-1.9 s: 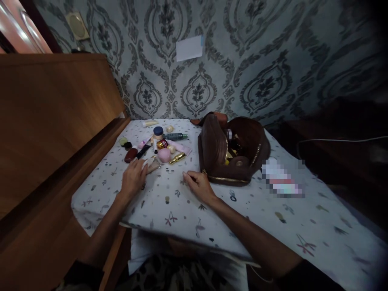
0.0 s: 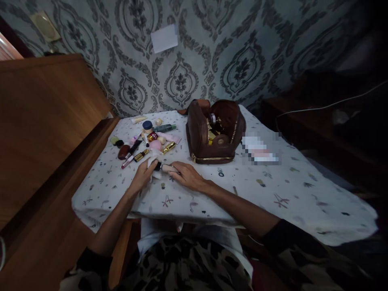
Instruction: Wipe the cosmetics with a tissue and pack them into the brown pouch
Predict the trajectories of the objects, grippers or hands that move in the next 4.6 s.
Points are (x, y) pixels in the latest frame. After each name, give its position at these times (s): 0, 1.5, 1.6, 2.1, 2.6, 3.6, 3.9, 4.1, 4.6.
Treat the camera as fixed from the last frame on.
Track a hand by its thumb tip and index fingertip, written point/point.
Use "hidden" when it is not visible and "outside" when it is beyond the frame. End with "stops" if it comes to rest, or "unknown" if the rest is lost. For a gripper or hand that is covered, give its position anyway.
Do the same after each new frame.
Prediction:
white tissue: (155, 170) (161, 163) (161, 163) (161, 154) (180, 158) (184, 168) (177, 156) (186, 166) (179, 154)
foundation bottle with black cap: (165, 167) (167, 162) (168, 161) (172, 154) (180, 148) (180, 151) (180, 156) (179, 152) (179, 159)
left hand: (157, 160)/(158, 164) (158, 152)/(161, 149) (160, 151)/(162, 149) (160, 149)/(160, 146) (174, 168)/(182, 158) (174, 171)/(181, 160) (169, 155)/(175, 149) (176, 164)/(183, 160) (171, 155)/(174, 152)
right hand: (169, 172)/(170, 172) (170, 170)/(168, 161) (171, 168)/(168, 158) (173, 162)/(170, 153) (180, 154)/(179, 151) (181, 150)/(180, 153) (178, 155)/(175, 156) (180, 152)/(178, 155) (179, 152)/(178, 153)

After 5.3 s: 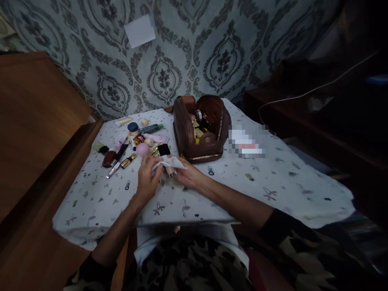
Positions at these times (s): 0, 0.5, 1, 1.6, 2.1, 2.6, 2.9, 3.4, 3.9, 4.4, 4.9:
white tissue: (170, 162) (166, 158) (165, 177) (160, 177) (163, 180) (168, 172) (181, 171) (185, 172) (184, 174) stops
foundation bottle with black cap: (168, 161) (168, 162) (170, 159) (166, 159) (169, 156) (185, 148) (212, 108) (219, 117) (219, 126) (215, 126) hidden
left hand: (161, 164)/(163, 162) (159, 161)/(160, 159) (166, 174)/(167, 174) (161, 167)/(160, 173) (165, 162)/(172, 168) (174, 152)/(180, 165) (182, 163)/(182, 176) (184, 167)/(186, 179) (185, 170)/(191, 178) (185, 171)/(187, 181) (186, 172)/(186, 181)
right hand: (167, 157)/(167, 157) (166, 157)/(166, 158) (171, 149)/(168, 156) (164, 162)/(161, 155) (166, 164)/(166, 139) (188, 156)/(186, 138) (210, 114)/(217, 101) (215, 125)/(211, 115) (216, 131)/(211, 124) (222, 126)/(213, 128) (220, 125)/(210, 123)

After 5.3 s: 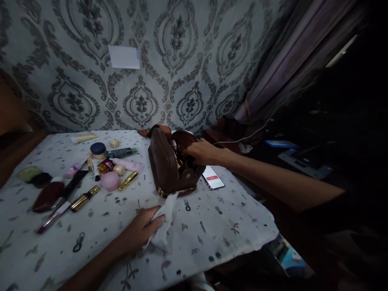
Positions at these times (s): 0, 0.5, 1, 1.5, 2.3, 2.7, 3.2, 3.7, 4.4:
white tissue: (164, 220) (163, 219) (132, 188) (93, 169) (97, 177) (87, 175) (84, 191) (115, 173) (111, 176)
left hand: (166, 215)/(163, 226) (164, 215)/(162, 221) (131, 185)/(136, 183) (99, 180)/(97, 163) (114, 181)/(109, 175) (87, 175)/(91, 176) (73, 175)/(74, 190) (122, 181)/(121, 173) (119, 179)/(119, 173)
right hand: (194, 160)/(187, 157) (180, 156)/(177, 154) (138, 192)/(147, 203) (132, 200)/(138, 212) (130, 203)/(138, 214) stops

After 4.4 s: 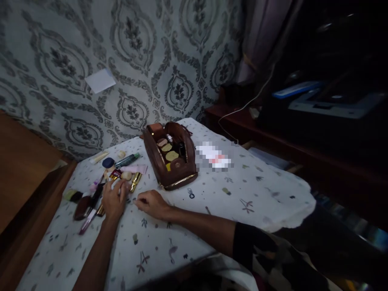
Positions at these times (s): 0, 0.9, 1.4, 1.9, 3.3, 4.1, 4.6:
white tissue: (117, 184) (106, 190) (111, 182) (112, 186) (119, 192) (124, 195) (134, 195)
round pink jar: (122, 189) (122, 189) (122, 189) (122, 189) (126, 189) (135, 195) (144, 194)
left hand: (123, 185)/(125, 180) (107, 187)/(110, 184) (114, 179)/(118, 175) (114, 181)/(116, 177) (126, 186)/(124, 183) (128, 189)/(132, 186) (138, 189)/(141, 187)
right hand: (135, 203)/(142, 210) (136, 203)/(143, 211) (136, 202)/(144, 211) (137, 202)/(145, 211) (137, 203)/(138, 205) (132, 207)/(133, 191) (134, 206)/(136, 189)

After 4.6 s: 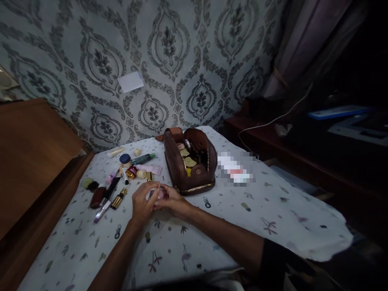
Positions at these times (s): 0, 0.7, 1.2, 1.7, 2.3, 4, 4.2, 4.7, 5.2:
white tissue: (152, 194) (149, 198) (146, 206) (145, 210) (143, 200) (155, 135) (172, 126) (167, 131) (160, 141)
round pink jar: (160, 195) (156, 192) (151, 193) (150, 195) (176, 150) (175, 127) (179, 128) (174, 123) (173, 131)
left hand: (157, 189)/(159, 187) (147, 184)/(152, 180) (138, 180)/(150, 182) (143, 180)/(147, 190) (139, 179)/(147, 192) (147, 131)/(151, 127) (179, 123)/(178, 115) (160, 104)/(169, 113) (165, 112)/(173, 135)
right hand: (153, 205)/(152, 188) (150, 204)/(153, 182) (149, 204)/(150, 184) (148, 206)/(151, 185) (176, 153)/(175, 149) (173, 128)/(177, 122) (168, 124)/(175, 127) (169, 136)/(171, 117) (171, 142)/(166, 125)

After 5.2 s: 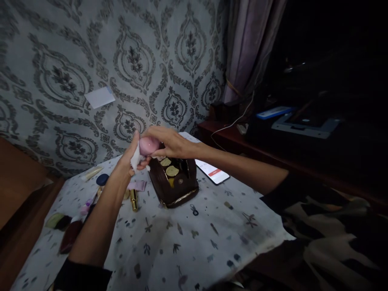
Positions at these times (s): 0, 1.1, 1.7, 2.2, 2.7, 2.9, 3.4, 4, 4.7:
white tissue: (137, 157) (131, 199) (135, 207) (117, 208) (94, 177) (104, 177) (87, 181) (124, 206) (133, 217)
round pink jar: (149, 145) (157, 146) (158, 149) stops
cream jar with blue lid: (103, 181) (103, 181) (103, 181) (103, 181) (103, 181) (108, 183) (97, 179) (135, 203) (134, 206)
left hand: (138, 127)/(150, 149) (133, 178)/(133, 188) (136, 186)/(137, 196) (120, 184)/(121, 190) (97, 172)/(97, 172) (109, 175)/(103, 173) (90, 176)/(92, 173) (129, 203)/(130, 193) (128, 207)/(134, 200)
right hand: (148, 157)/(140, 140) (155, 148)/(155, 145) (160, 154)/(156, 151) (148, 141)/(150, 145) (120, 215)/(131, 224) (126, 195)/(125, 205) (132, 194)/(127, 202) (136, 193)/(133, 198) (131, 210)/(135, 204)

